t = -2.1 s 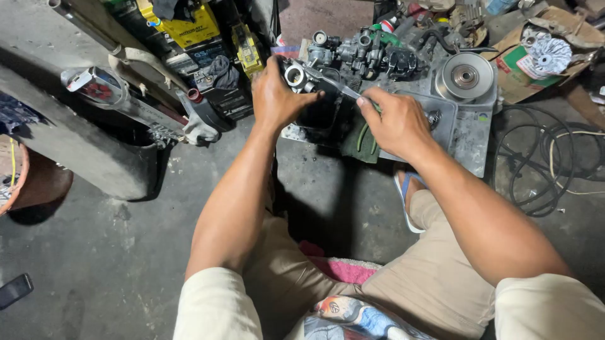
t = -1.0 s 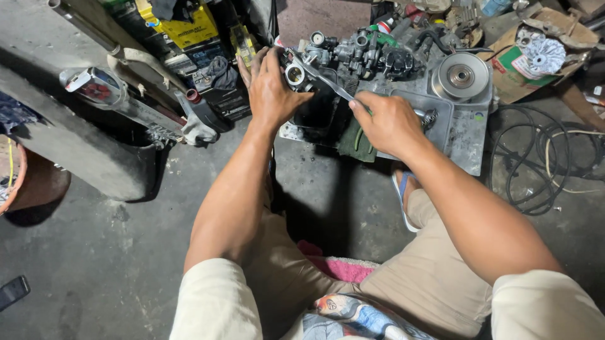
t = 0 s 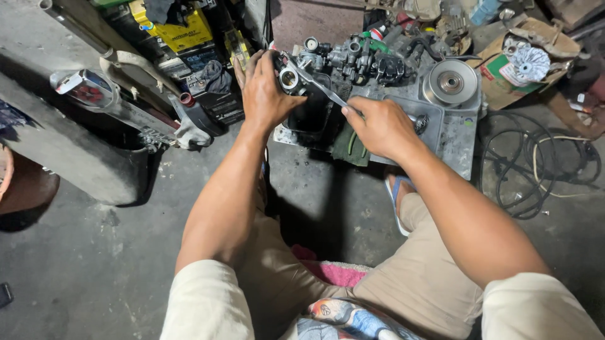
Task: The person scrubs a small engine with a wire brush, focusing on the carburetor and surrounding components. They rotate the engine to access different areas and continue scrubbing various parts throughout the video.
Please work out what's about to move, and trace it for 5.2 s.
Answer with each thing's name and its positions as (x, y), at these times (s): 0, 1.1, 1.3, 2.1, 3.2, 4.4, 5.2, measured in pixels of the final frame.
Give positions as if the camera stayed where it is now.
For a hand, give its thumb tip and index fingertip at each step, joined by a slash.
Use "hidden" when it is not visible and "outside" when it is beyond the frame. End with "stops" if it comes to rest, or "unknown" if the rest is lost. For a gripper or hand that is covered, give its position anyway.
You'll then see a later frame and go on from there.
small metal carburetor: (289, 75) (296, 76) (303, 78) (288, 74) (292, 75) (289, 75) (298, 71)
toothbrush-style scrubbing brush: (326, 92) (331, 91) (330, 87) (332, 96) (336, 91) (338, 82) (351, 80)
left hand: (301, 101)/(273, 53) (314, 103)/(280, 57) (315, 103)/(285, 55) (304, 97)/(270, 51) (313, 95)/(275, 52) (318, 92)/(271, 56) (312, 103)/(282, 49)
right hand: (351, 111)/(352, 115) (353, 113)/(350, 108) (349, 105)/(349, 105) (355, 114)/(359, 117) (357, 107)/(356, 104) (360, 99)/(362, 98) (365, 92)/(371, 98)

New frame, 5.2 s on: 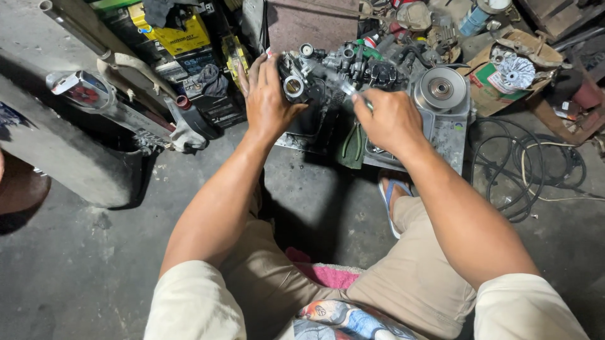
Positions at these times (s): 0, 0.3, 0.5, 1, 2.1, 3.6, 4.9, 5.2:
small metal carburetor: (294, 77) (293, 74) (294, 75) (296, 77) (293, 78) (286, 87) (294, 96) (295, 97)
left hand: (307, 109)/(279, 55) (301, 101)/(276, 50) (302, 104)/(277, 51) (296, 97)/(279, 52) (298, 97)/(277, 52) (299, 100)/(278, 73) (306, 101)/(287, 100) (308, 104)/(288, 103)
right hand: (358, 98)/(365, 104) (356, 102)/(361, 102) (357, 100)/(360, 103) (357, 100)/(361, 101) (359, 95)/(365, 91) (361, 92)/(370, 92) (358, 96)/(365, 99) (362, 91)/(368, 101)

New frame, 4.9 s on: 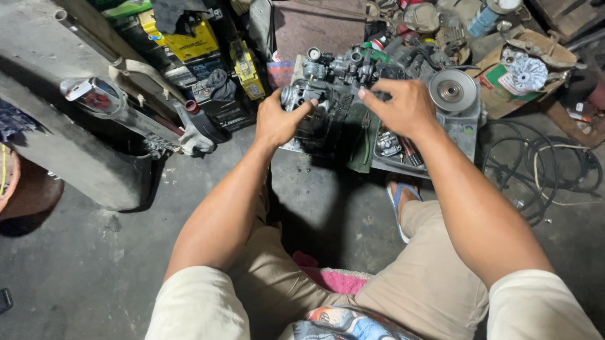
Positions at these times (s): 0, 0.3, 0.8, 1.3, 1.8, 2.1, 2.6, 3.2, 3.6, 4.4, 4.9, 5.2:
toothbrush-style scrubbing brush: (346, 90) (350, 87) (344, 95) (356, 81) (353, 79) (349, 84) (351, 78) (349, 85) (351, 84) (349, 85) (354, 78) (353, 81)
right hand: (367, 97)/(374, 100) (372, 93)/(378, 102) (367, 103)/(370, 103) (377, 88)/(389, 92) (370, 83)/(390, 78) (367, 86)/(386, 80) (368, 84)/(386, 77) (366, 89)/(384, 81) (368, 88)/(384, 80) stops

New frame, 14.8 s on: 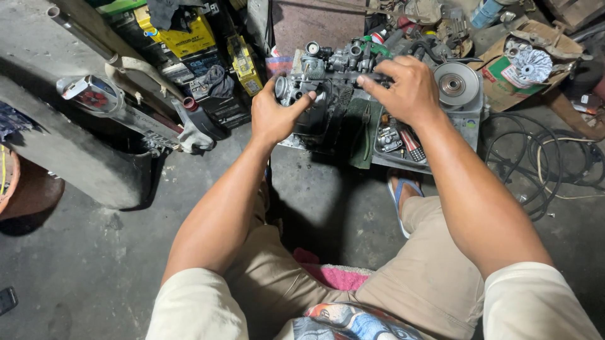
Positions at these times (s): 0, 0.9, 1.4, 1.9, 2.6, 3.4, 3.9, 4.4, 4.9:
small metal carburetor: (297, 89) (297, 89) (296, 90) (297, 89) (297, 79) (310, 89) (321, 82) (316, 85) (323, 90)
toothbrush-style scrubbing brush: (346, 77) (344, 80) (352, 70) (344, 80) (345, 44) (323, 58) (347, 32) (330, 40) (332, 35)
left hand: (310, 97)/(282, 77) (310, 98)/(281, 78) (311, 99)/(282, 76) (310, 98)/(281, 76) (315, 94)/(276, 62) (313, 123)/(300, 69) (333, 126)/(316, 55) (302, 85)/(297, 69) (312, 92)/(311, 84)
right hand: (363, 80)/(380, 73) (363, 82)/(377, 78) (371, 73)/(384, 70) (363, 82)/(376, 78) (346, 71)/(353, 85) (328, 81)/(333, 100) (341, 64)/(342, 85) (327, 62)/(337, 86) (330, 64)/(344, 87)

